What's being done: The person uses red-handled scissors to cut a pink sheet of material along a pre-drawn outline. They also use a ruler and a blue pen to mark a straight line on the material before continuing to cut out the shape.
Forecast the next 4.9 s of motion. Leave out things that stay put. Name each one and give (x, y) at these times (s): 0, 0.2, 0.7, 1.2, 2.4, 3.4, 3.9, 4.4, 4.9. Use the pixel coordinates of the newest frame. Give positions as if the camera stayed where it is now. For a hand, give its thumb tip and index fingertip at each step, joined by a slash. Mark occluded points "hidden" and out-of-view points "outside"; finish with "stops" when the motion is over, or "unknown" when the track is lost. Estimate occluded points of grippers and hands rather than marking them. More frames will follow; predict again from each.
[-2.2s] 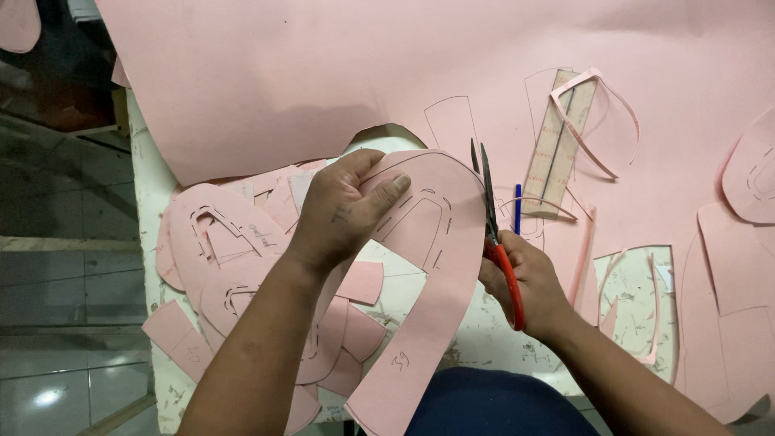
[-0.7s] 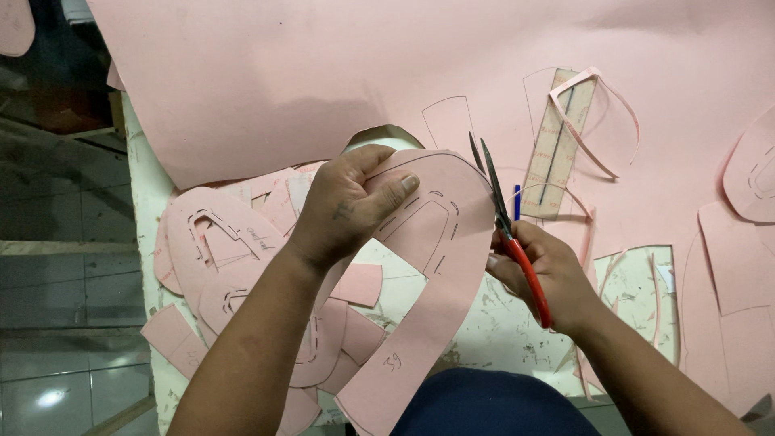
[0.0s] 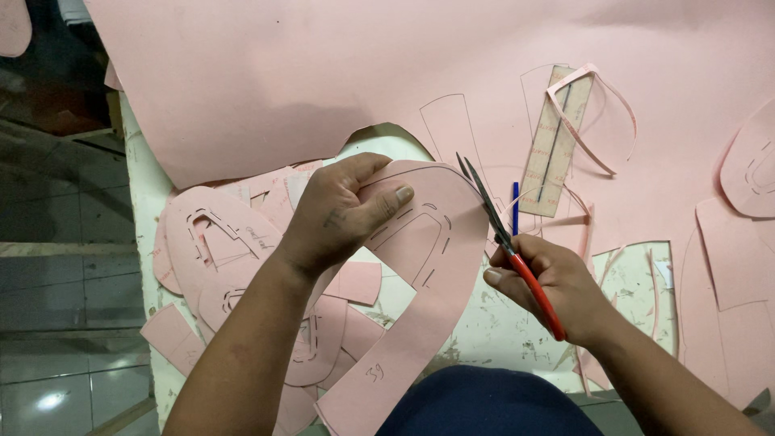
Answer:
red-handled scissors: (504, 241) (503, 244) (504, 252) (502, 258) (503, 256) (497, 252) (498, 257) (499, 258) (493, 255)
pink U-shaped pattern piece: (412, 264) (407, 267) (402, 269) (398, 246) (371, 219) (365, 220) (366, 218) (371, 214) (385, 208)
left hand: (406, 193)/(407, 178) (407, 197)/(406, 184) (406, 204)/(404, 188) (385, 203)/(368, 205) (417, 243)/(408, 234) (412, 246)/(401, 243) (407, 246)/(398, 243) (406, 246)/(401, 239) (399, 231)/(371, 210)
right hand: (490, 276)/(495, 274) (492, 282)/(499, 281) (490, 287)/(508, 295) (490, 291)/(502, 296) (484, 287)/(492, 284) (478, 284)/(492, 288) (484, 290)/(487, 289) (483, 292)/(489, 289) (477, 285)/(487, 292)

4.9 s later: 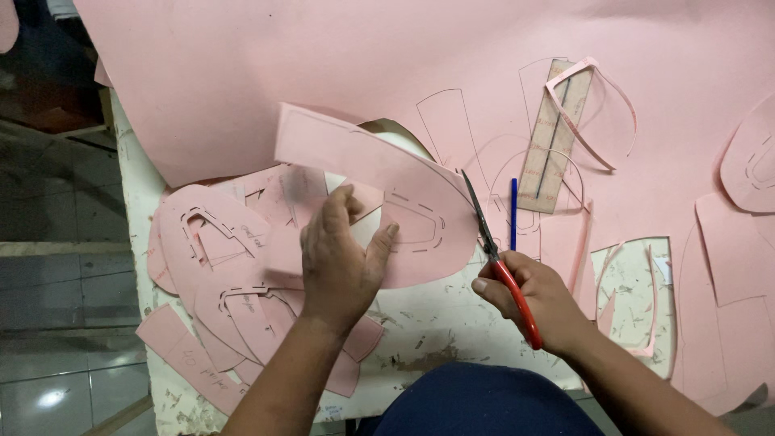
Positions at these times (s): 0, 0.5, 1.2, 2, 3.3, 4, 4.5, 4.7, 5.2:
red-handled scissors: (492, 252) (490, 253) (466, 265) (478, 254) (475, 257) (474, 260) (480, 249) stops
pink U-shaped pattern piece: (381, 206) (381, 221) (368, 188) (373, 208) (367, 201) (364, 201) (375, 212) stops
left hand: (396, 229)/(368, 208) (413, 270)/(434, 262) (390, 219)/(272, 208) (408, 248)/(423, 235) (391, 245)/(403, 231) (384, 246)/(389, 226) (398, 256)/(406, 238) (399, 254)/(408, 237) (396, 255)/(402, 235)
right hand: (475, 283)/(486, 289) (473, 283)/(480, 289) (444, 291)/(448, 297) (455, 279)/(452, 269) (455, 282)/(462, 288) (455, 286)/(469, 296) (458, 277)/(463, 276) (463, 277)/(467, 281) (459, 278)/(470, 289)

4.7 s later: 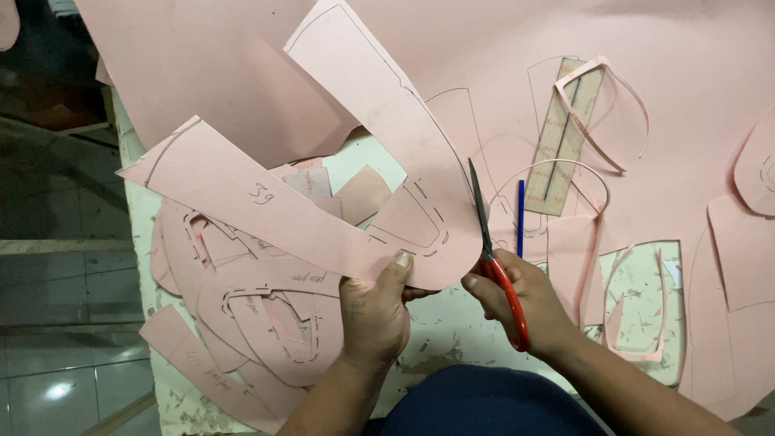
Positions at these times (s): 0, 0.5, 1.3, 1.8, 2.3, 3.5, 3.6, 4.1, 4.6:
red-handled scissors: (488, 252) (486, 253) (474, 276) (480, 273) (483, 277) (485, 276) (484, 276) (481, 276) (486, 272)
pink U-shaped pattern piece: (380, 213) (379, 212) (387, 201) (387, 199) (387, 203) (398, 220) (397, 220) (394, 224) (411, 238)
left hand: (404, 256)/(413, 239) (401, 257)/(407, 237) (395, 215)/(358, 185) (423, 220)/(420, 211) (423, 224)/(416, 225) (431, 242)/(424, 249) (430, 243)/(423, 250) (426, 245)/(423, 249) (445, 261)/(441, 265)
right hand: (468, 280)/(471, 283) (464, 281)/(475, 291) (467, 310)/(479, 312) (471, 309)/(470, 299) (477, 310)/(479, 305) (481, 311)/(487, 304) (481, 312)/(487, 306) (481, 313)/(491, 313) (477, 306)/(476, 297)

